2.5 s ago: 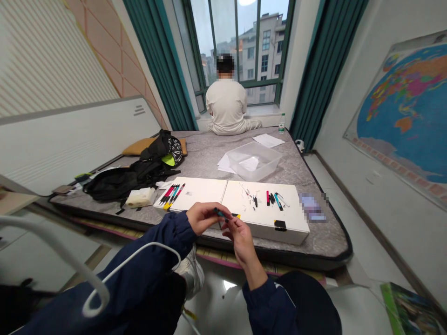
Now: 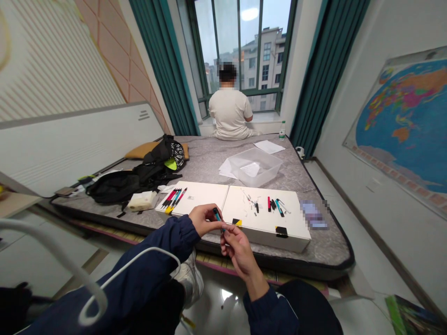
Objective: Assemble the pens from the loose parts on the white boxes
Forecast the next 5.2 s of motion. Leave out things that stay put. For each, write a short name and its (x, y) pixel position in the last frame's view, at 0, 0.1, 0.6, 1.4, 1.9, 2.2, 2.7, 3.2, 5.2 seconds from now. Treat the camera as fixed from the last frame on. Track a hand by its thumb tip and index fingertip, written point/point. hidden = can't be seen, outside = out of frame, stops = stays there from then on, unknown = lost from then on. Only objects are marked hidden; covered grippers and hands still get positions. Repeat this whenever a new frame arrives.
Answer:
black pen tip section with refill: hidden hidden hidden hidden hidden hidden (226, 236) (227, 243) (268, 206)
left hand: (226, 227)/(221, 220) (226, 227)/(220, 219) (223, 215)/(223, 206) (222, 216)/(224, 203) (221, 216)/(215, 210) (220, 216)/(225, 204) (216, 208)/(212, 206) (212, 201)/(209, 202) (221, 226)/(218, 220)
right hand: (228, 231)/(224, 231) (227, 232)/(224, 230) (227, 230)/(221, 231) (228, 229)/(223, 231) (225, 232)/(219, 233) (229, 231)/(223, 233) (229, 234)/(223, 235) (227, 234)/(221, 236) (263, 189)/(264, 204)

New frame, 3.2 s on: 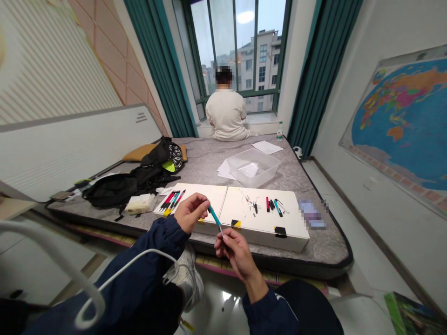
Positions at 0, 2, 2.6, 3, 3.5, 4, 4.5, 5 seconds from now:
teal pen barrel: (214, 217) (222, 214) (220, 212) (220, 214) (221, 214) (222, 214) (221, 210) (223, 208)
black pen tip section with refill: (225, 245) (265, 207) hidden hidden hidden hidden (242, 215) (236, 220)
left hand: (209, 203)/(207, 204) (219, 228)/(216, 222) (218, 225)/(214, 220) (218, 226)/(214, 220) (220, 227)/(215, 222) (220, 225)/(217, 221) (223, 222)/(219, 218) (225, 221)/(222, 216)
right hand: (225, 236)/(219, 238) (261, 190)/(262, 205) (255, 190)/(257, 191) (257, 193)/(260, 193) (256, 192)/(258, 191) (258, 197)/(258, 196) (226, 192)/(228, 194) (221, 197)/(224, 197)

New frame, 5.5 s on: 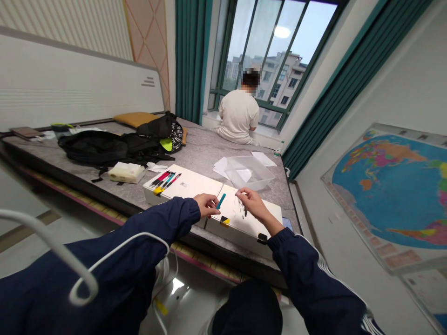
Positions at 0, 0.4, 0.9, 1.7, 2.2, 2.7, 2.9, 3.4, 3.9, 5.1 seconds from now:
teal pen barrel: (221, 201) (222, 202) (221, 202) (221, 200) (223, 206) (221, 213) (220, 213) (217, 218) (215, 223) (203, 220)
black pen tip section with refill: (245, 212) (244, 214) (243, 216) (236, 220) (236, 234) (233, 245) (235, 248) (228, 234) (226, 242) (215, 263)
left hand: (221, 213)/(216, 208) (221, 215)/(217, 210) (219, 215)/(216, 210) (220, 213)/(217, 208) (215, 211)/(217, 207) (212, 214)/(215, 211) (212, 214)/(215, 211) (209, 216)/(213, 214) (206, 219)/(210, 216) (195, 218)/(198, 214)
right hand: (238, 195)/(237, 196) (238, 217)/(235, 215) (235, 193)/(233, 195) (230, 197)/(231, 193) (235, 201)/(225, 202) (232, 208)/(220, 211) (235, 210)/(230, 229) (229, 218)/(215, 225) (225, 221)/(210, 230) (219, 223)/(211, 235)

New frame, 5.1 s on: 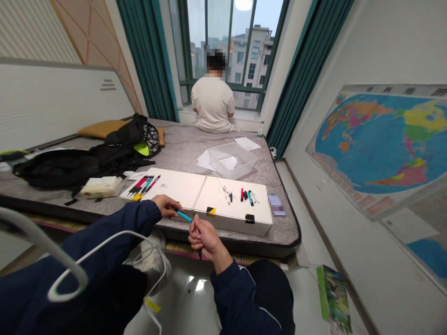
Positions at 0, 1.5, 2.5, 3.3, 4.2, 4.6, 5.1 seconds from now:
teal pen barrel: (184, 216) (182, 219) (212, 216) (214, 214) (212, 213) (213, 215) (214, 216)
black pen tip section with refill: (200, 253) (199, 258) (201, 243) (200, 224) (198, 217) stops
left hand: (178, 216)/(181, 211) (178, 218)/(182, 214) (198, 227)/(195, 231) (202, 231)/(193, 236) (199, 221)/(192, 226) (198, 224)/(190, 221) (200, 222)/(196, 218)
right hand: (199, 215)/(193, 229) (193, 220)/(188, 237) (216, 209)/(207, 216) (218, 211)/(213, 210) (211, 213)/(209, 212) stops

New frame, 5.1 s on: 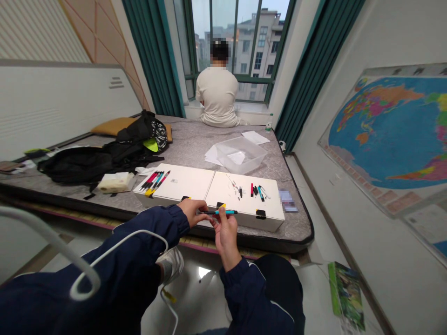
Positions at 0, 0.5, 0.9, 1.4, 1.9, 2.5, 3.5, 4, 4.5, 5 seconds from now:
left hand: (211, 218)/(207, 214) (210, 217)/(211, 215) (210, 219)/(210, 216) (208, 215)/(210, 213) (208, 225)/(206, 220) (205, 222)/(206, 217) (209, 225)/(209, 221) (209, 221)/(208, 220) (214, 223)/(212, 224) (213, 224)/(210, 225)

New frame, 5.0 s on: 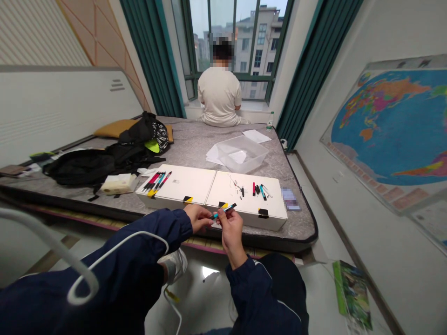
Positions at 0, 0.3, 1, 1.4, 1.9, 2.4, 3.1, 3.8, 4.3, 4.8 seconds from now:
teal pen barrel: (225, 210) (223, 213) (218, 223) (228, 210) (220, 206) (204, 221) (206, 211) (206, 212) (209, 210) (213, 209)
left hand: (214, 223)/(212, 224) (214, 223)/(215, 224) (215, 221)/(219, 218) (217, 227)/(214, 218) (205, 208)/(204, 203) (205, 201)/(209, 198) (209, 200)/(206, 197) (208, 202)/(197, 199) (206, 198)/(203, 195) (206, 194)/(210, 192)
right hand: (220, 210)/(221, 211) (215, 216)/(216, 215) (214, 223)/(213, 219) (219, 213)/(222, 214) (225, 207)/(225, 207) (208, 219)/(197, 222) (206, 216)/(204, 216) (210, 214)/(209, 215) (212, 213)/(211, 215) (215, 211)/(214, 213)

